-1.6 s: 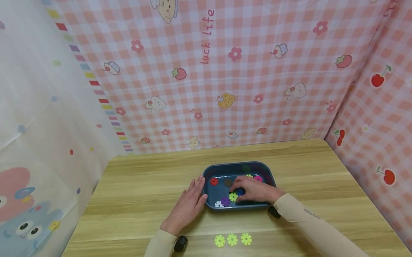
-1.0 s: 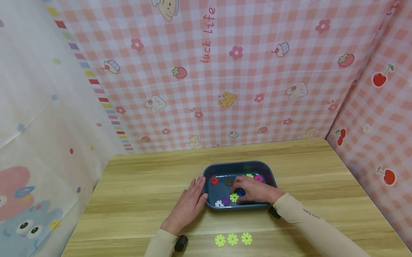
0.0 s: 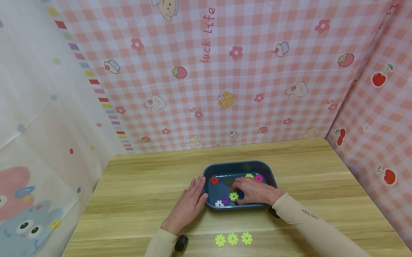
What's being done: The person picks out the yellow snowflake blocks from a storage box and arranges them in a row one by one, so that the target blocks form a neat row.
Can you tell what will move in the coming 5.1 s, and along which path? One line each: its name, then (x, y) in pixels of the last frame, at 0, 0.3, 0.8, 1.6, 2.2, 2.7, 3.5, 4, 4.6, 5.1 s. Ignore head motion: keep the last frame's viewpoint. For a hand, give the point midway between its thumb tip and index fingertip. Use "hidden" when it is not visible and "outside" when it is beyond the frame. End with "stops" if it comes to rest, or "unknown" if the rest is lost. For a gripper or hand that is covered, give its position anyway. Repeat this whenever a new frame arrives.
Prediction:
yellow snowflake block: (234, 196) (235, 192) (243, 185) (250, 193) (253, 205) (256, 215) (259, 235) (258, 237) stops
right hand: (231, 194) (232, 191) (240, 185) (247, 192) (250, 203) (253, 213) (255, 232) (253, 234) (253, 220) (243, 184)

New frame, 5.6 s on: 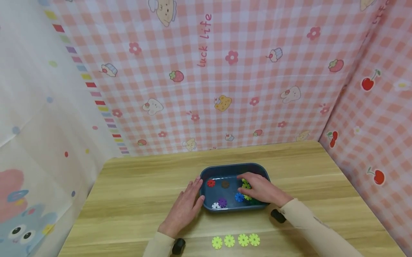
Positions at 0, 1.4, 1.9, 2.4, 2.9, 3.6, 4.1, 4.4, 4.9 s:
yellow snowflake block: (245, 181) (235, 186) (234, 186) (236, 189) (235, 190) (248, 190) (260, 203) (264, 208) (268, 221)
right hand: (235, 181) (232, 181) (232, 184) (232, 187) (231, 185) (245, 185) (257, 196) (261, 201) (264, 212)

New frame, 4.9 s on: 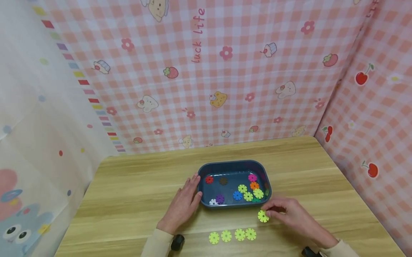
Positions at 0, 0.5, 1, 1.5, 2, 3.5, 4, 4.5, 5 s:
yellow snowflake block: (263, 216) (262, 224) (262, 227) (260, 229) stops
right hand: (260, 208) (258, 215) (258, 218) (257, 219) (259, 215) (235, 187) (230, 188) (231, 181) (231, 184)

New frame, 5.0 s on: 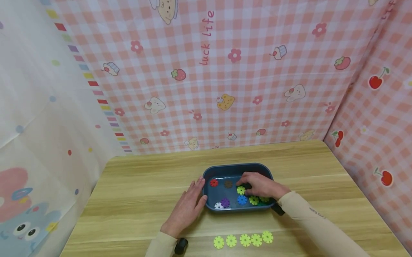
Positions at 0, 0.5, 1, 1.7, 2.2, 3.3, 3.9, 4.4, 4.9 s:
yellow snowflake block: (241, 190) (241, 191) (241, 190) (250, 188) (265, 195) (278, 229) (279, 233) stops
right hand: (237, 187) (237, 189) (237, 189) (245, 187) (261, 193) (271, 227) (272, 229) (272, 229) (273, 209)

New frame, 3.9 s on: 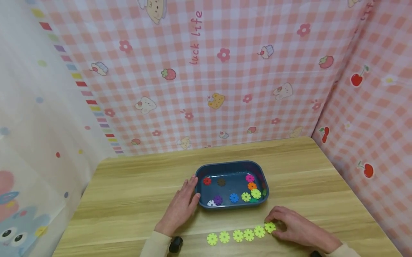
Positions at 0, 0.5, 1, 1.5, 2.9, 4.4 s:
yellow snowflake block: (246, 197) (246, 197) (246, 197) (246, 197) (235, 193) (235, 193)
right hand: (263, 223) (263, 224) (263, 204) (245, 190) (232, 190) (232, 191)

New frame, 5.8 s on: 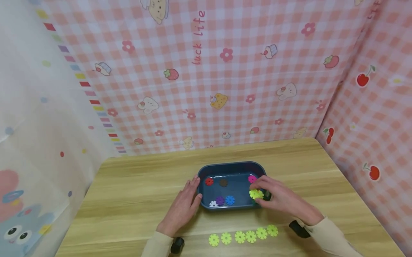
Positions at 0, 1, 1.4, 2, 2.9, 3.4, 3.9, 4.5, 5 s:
yellow snowflake block: (254, 193) (280, 214) (282, 222) (285, 225) stops
right hand: (249, 193) (275, 211) (276, 219) (278, 222) (276, 220) (267, 186) (262, 183) stops

